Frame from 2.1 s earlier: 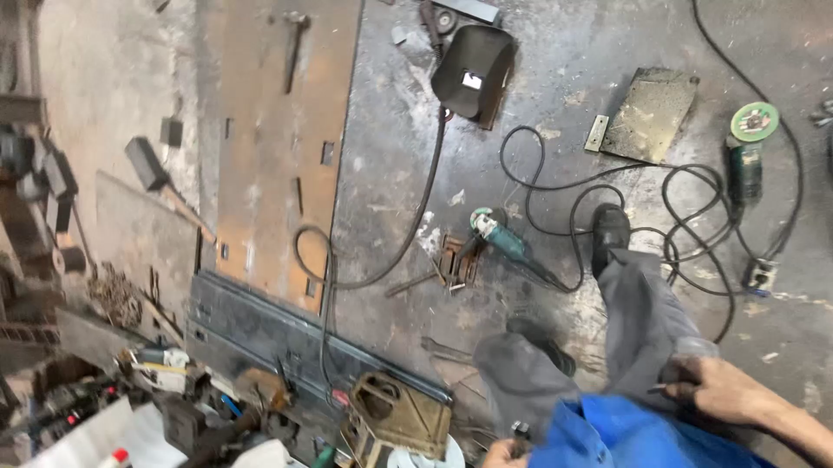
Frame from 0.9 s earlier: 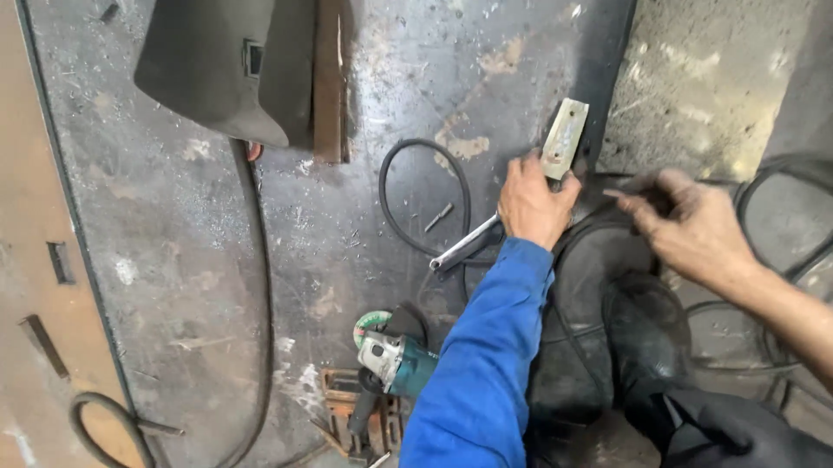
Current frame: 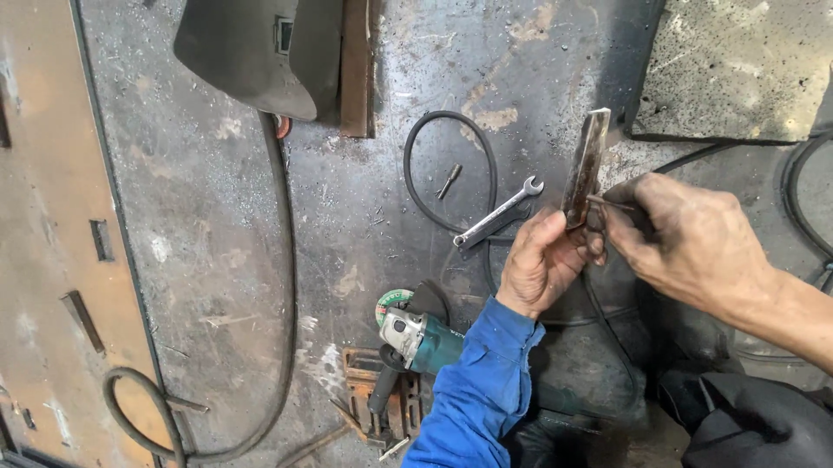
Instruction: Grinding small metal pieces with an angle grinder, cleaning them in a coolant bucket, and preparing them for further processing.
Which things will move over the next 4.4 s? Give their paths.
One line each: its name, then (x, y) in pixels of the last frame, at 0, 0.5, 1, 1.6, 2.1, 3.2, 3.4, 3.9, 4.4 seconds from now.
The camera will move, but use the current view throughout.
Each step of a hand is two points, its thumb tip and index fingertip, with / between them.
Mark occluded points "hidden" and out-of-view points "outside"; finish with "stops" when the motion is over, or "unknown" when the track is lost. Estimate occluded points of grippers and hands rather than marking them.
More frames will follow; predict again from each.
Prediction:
small rectangular metal plate with two holes: (587, 169) (599, 169) (556, 179) (587, 182) (587, 187) (607, 197) (558, 170) (582, 154) (586, 156)
thin metal pin: (604, 202) (619, 202) (629, 205) (613, 213) (609, 216) (612, 217) (610, 201) (636, 197) (625, 210)
left hand: (553, 216)/(585, 214) (580, 231)/(586, 190) (568, 214)/(562, 178) (598, 225)/(580, 195) (590, 224)/(575, 205) (591, 227)/(578, 198) (569, 207)/(555, 192) (568, 194)/(556, 172) (605, 212)/(602, 201)
right hand: (612, 216)/(618, 200) (629, 220)/(625, 195) (638, 218)/(636, 199) (618, 231)/(639, 216) (614, 233)/(630, 217) (621, 222)/(609, 223) (623, 212)/(625, 216) (665, 193)/(644, 205) (650, 205)/(654, 201)

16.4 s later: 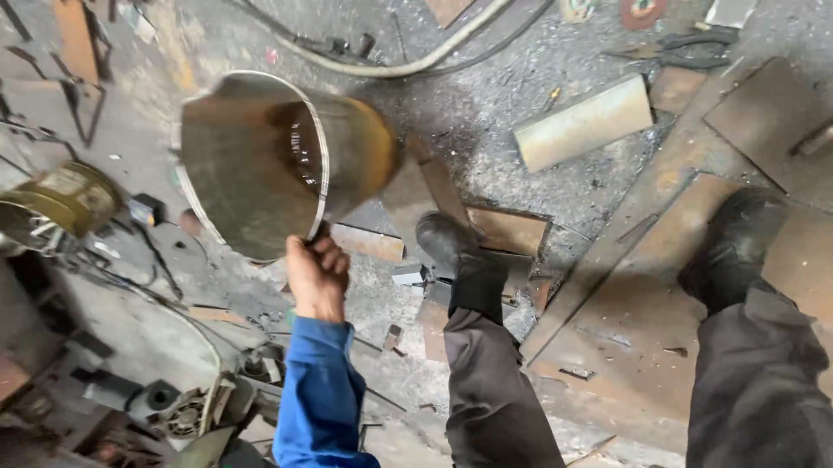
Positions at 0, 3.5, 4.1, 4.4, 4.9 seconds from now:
dented metal coolant bucket: (280, 162) (523, 208) stops
teal angle grinder with plain green disc: hidden (764, 186) (699, 153) (690, 151) (691, 148)
left hand: (303, 231)/(321, 228) (712, 259)/(718, 246) (609, 158)/(601, 150) (614, 158)/(611, 147) (614, 156)/(609, 148)
right hand: outside (789, 163)/(768, 162) (685, 188)/(722, 151) stops

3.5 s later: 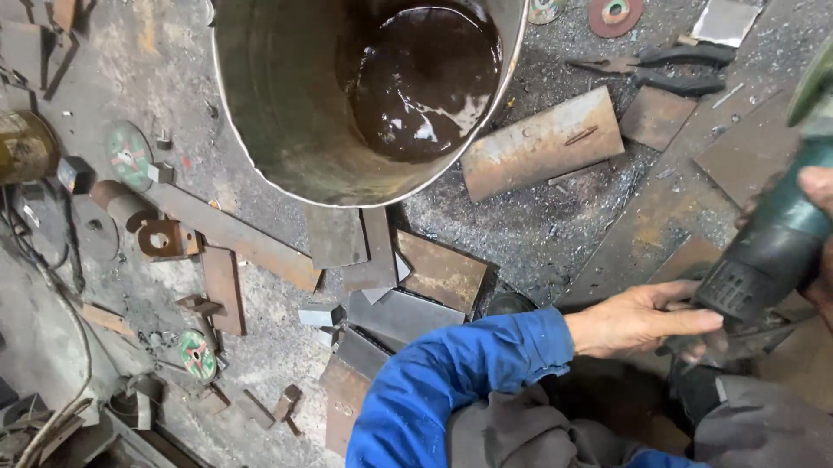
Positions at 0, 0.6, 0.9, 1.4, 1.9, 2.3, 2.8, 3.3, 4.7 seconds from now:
teal angle grinder with plain green disc: (785, 221) (688, 169) (676, 166) (678, 163) (673, 167) (672, 163) stops
left hand: (705, 318)/(717, 309) (565, 157)/(558, 149) (570, 154)/(570, 143) stops
right hand: (821, 193)/(789, 200) (668, 214)/(721, 171) (663, 211)/(723, 169) (663, 211)/(727, 171) (663, 215)/(725, 174) (662, 213)/(722, 171) (666, 214)/(729, 173) (666, 214)/(728, 175) (665, 209)/(729, 165)

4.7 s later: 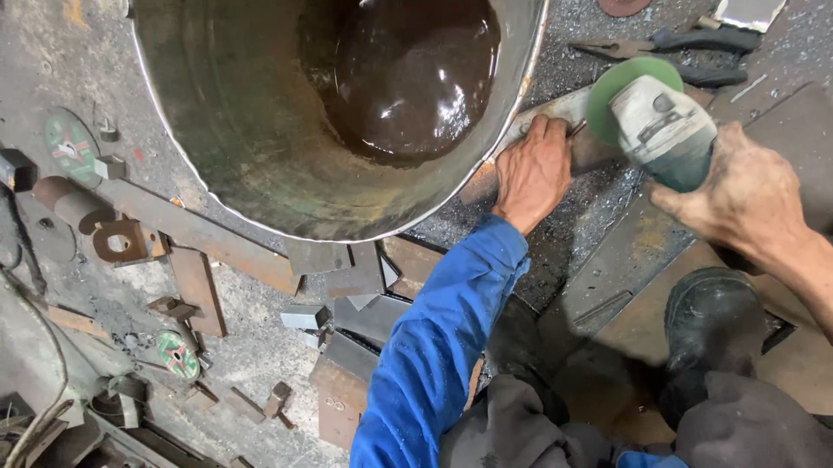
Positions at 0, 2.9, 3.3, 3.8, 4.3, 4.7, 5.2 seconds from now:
thin metal pin: (575, 129) (515, 153) (589, 119) (587, 128) stops
teal angle grinder with plain green disc: (669, 143) (740, 108) (777, 156) (684, 152) (672, 155) stops
left hand: (563, 143)/(560, 129) (486, 168)/(475, 154) (578, 144)/(572, 135) (574, 141)/(568, 132) (575, 146)/(571, 134) stops
right hand: (655, 196)/(723, 149) (723, 163)/(717, 149) (732, 205)/(777, 167) (670, 207)/(735, 168) (660, 208)/(725, 171) (659, 207)/(720, 169) (657, 208)/(718, 164)

